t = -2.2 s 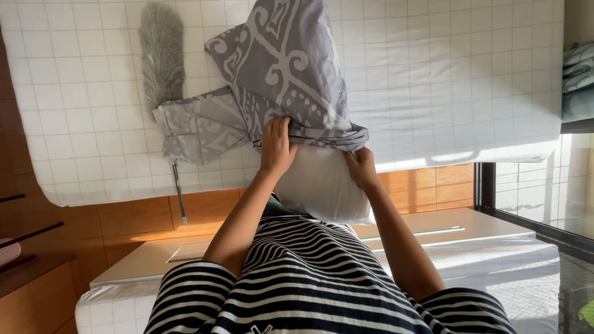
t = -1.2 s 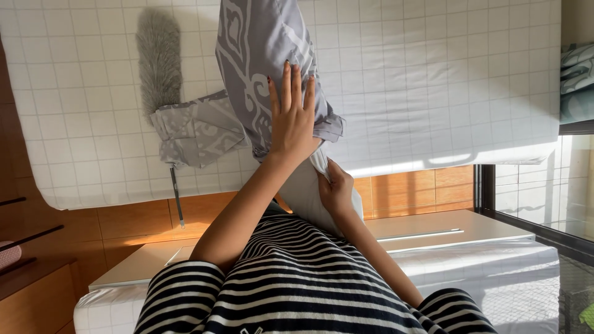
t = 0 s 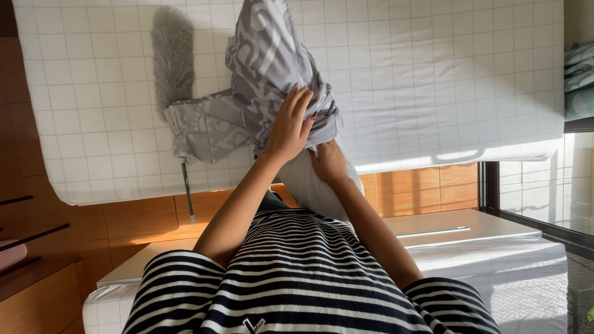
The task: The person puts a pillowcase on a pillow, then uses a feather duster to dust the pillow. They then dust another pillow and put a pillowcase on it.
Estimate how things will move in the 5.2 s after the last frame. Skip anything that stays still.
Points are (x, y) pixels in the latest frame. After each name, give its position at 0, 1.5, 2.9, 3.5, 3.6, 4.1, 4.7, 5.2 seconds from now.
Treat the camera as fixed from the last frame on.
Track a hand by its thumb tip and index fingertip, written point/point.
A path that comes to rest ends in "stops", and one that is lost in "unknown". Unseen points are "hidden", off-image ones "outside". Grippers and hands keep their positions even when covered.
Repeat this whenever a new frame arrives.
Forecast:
grey patterned pillowcase: (277, 74) (328, 65) (311, 66) (304, 74) (305, 76) (313, 90) (314, 94) (323, 93)
white pillow: (317, 184) (361, 151) (360, 159) (301, 163) (291, 160) (268, 178) (266, 170) (300, 165)
left hand: (313, 117)/(309, 92) (299, 129)/(297, 115) (331, 153)/(333, 145) (362, 130)/(365, 130) (366, 153)/(368, 154) (351, 187)/(354, 175) (358, 190)/(364, 189) (296, 150)/(302, 133)
right hand: (312, 150)/(314, 138) (369, 169)/(359, 176) (305, 161)/(306, 160) (296, 181)/(292, 176) (301, 183)/(298, 178) (312, 202)/(309, 197) (358, 150)/(374, 133) (391, 147)/(390, 141)

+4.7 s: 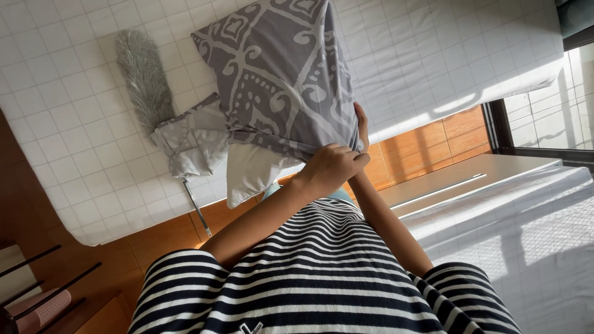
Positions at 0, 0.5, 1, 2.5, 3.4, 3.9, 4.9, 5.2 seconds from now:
grey patterned pillowcase: (283, 79) (294, 75) (294, 91) (286, 123) (288, 127) (285, 112) (293, 119) (298, 126)
white pillow: (255, 169) (290, 155) (281, 183) hidden hidden hidden hidden hidden
left hand: (351, 166)/(357, 163) (282, 140)/(282, 122) (246, 171)/(244, 163) (229, 236)/(236, 241) (239, 182)/(235, 177) (242, 164)/(242, 167) (254, 206)/(252, 202) (254, 221)/(250, 220)
right hand: (343, 125)/(356, 103) (379, 113)/(377, 107) (372, 136)/(368, 139) (349, 229)/(350, 227) (353, 170)/(352, 171) (336, 156)/(336, 155) (370, 178)/(381, 165) (373, 194)/(376, 194)

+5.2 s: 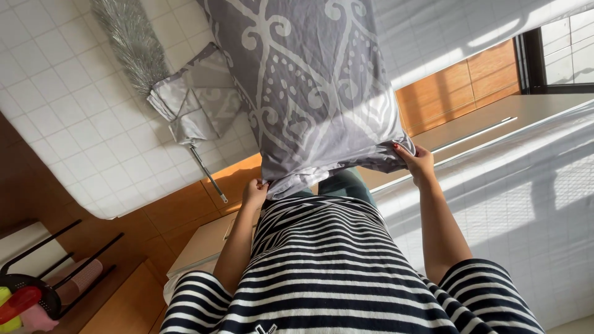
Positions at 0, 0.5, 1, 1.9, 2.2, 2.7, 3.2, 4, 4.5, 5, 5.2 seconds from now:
grey patterned pillowcase: (308, 74) (310, 86) (314, 89) (314, 100) (310, 97) (310, 96) (314, 93) (318, 103) (321, 107) stops
left hand: (267, 183)/(263, 182) (356, 185)/(357, 175) (378, 167)/(362, 140) (386, 168)/(380, 147) (379, 164)/(371, 142) (366, 158)/(366, 137) (384, 170)/(372, 160) (408, 193)/(398, 172) (407, 199)/(404, 176) (410, 193)/(404, 171) (408, 194)/(403, 174)
right hand: (397, 145)/(399, 145) (401, 156)/(396, 155) (396, 148)/(399, 154) (405, 144)/(403, 149) (403, 133)/(403, 143) (407, 154)/(411, 163) (411, 149)/(411, 157) (374, 157)/(366, 151) (350, 165)/(345, 157) (400, 152)/(397, 146) (388, 137)/(386, 134)

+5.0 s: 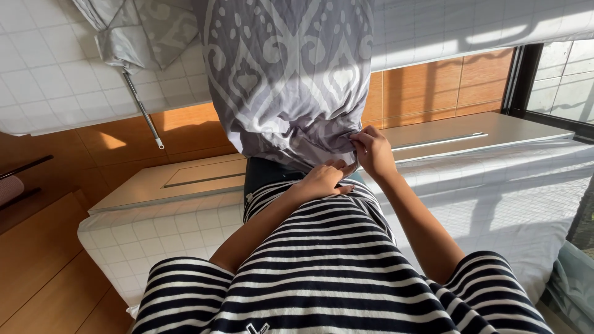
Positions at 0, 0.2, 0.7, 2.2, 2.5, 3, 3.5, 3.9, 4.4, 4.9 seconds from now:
grey patterned pillowcase: (288, 65) (287, 67) (291, 61) (282, 53) (287, 53) (288, 56) (286, 49) (283, 22) outside outside
left hand: (352, 190)/(354, 165) (350, 190)/(352, 168) (285, 145)/(272, 141) (208, 154)/(208, 147) (239, 139)/(218, 114) (241, 128)/(237, 135) (247, 123)/(232, 122) (211, 105)/(215, 122) (223, 66)/(214, 66) (300, 65)/(291, 48)
right hand: (352, 144)/(352, 136) (343, 124)/(341, 119) (400, 118)/(386, 122) (374, 141)/(380, 130) (349, 131)/(361, 97) (345, 116)/(346, 120) (356, 117)/(344, 118) (368, 102)/(361, 111) (343, 69)/(347, 65) outside

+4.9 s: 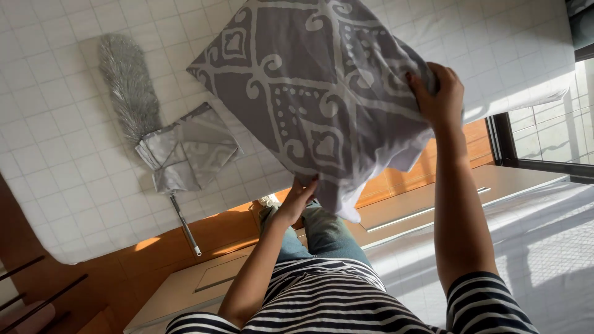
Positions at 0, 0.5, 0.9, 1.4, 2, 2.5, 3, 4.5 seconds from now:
grey patterned pillowcase: (316, 88) (324, 86) stops
grey feather duster: (135, 107) (135, 107) (144, 112) (122, 112) (189, 43) (414, 40) (258, 104) (420, 111)
left hand: (317, 179)/(306, 163) (203, 184)/(176, 172) (200, 225)/(177, 227) (157, 217)/(169, 227) (233, 173)/(239, 177) (344, 181)/(340, 164) (272, 191)/(275, 179) (322, 139)/(314, 145)
right hand: (409, 79)/(426, 69) (316, 155)/(326, 125) (267, 181)/(274, 156) (255, 192)/(258, 176) (226, 144)/(230, 127) (399, 120)/(403, 110) (349, 153)/(342, 137) (426, 195)/(428, 185)

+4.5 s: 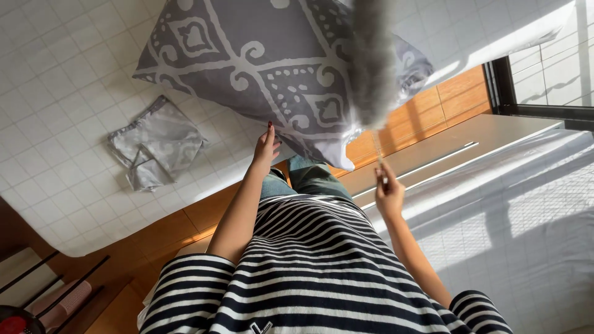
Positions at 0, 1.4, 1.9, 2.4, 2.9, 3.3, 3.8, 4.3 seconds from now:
grey patterned pillowcase: (274, 65) (286, 46) (282, 46) (297, 94) (295, 92) (300, 98) (289, 105) (288, 102)
grey feather duster: (373, 83) (401, 118) (400, 94) (453, 79) (413, 167) (231, 152) (408, 170) (335, 101)
left hand: (272, 126)/(272, 129) (177, 68)/(156, 63) (176, 29)/(170, 30) (179, 105)/(191, 107) (175, 99)/(190, 99) (173, 106)/(190, 109) (186, 146)/(186, 151) (225, 133)/(199, 128)
right hand: (378, 173)/(382, 163) (363, 167)/(365, 177) (333, 124)/(340, 140) (431, 145)/(420, 155) (368, 222)/(362, 222) (293, 217)/(295, 223) (364, 222)/(354, 230) (362, 180)/(362, 185)

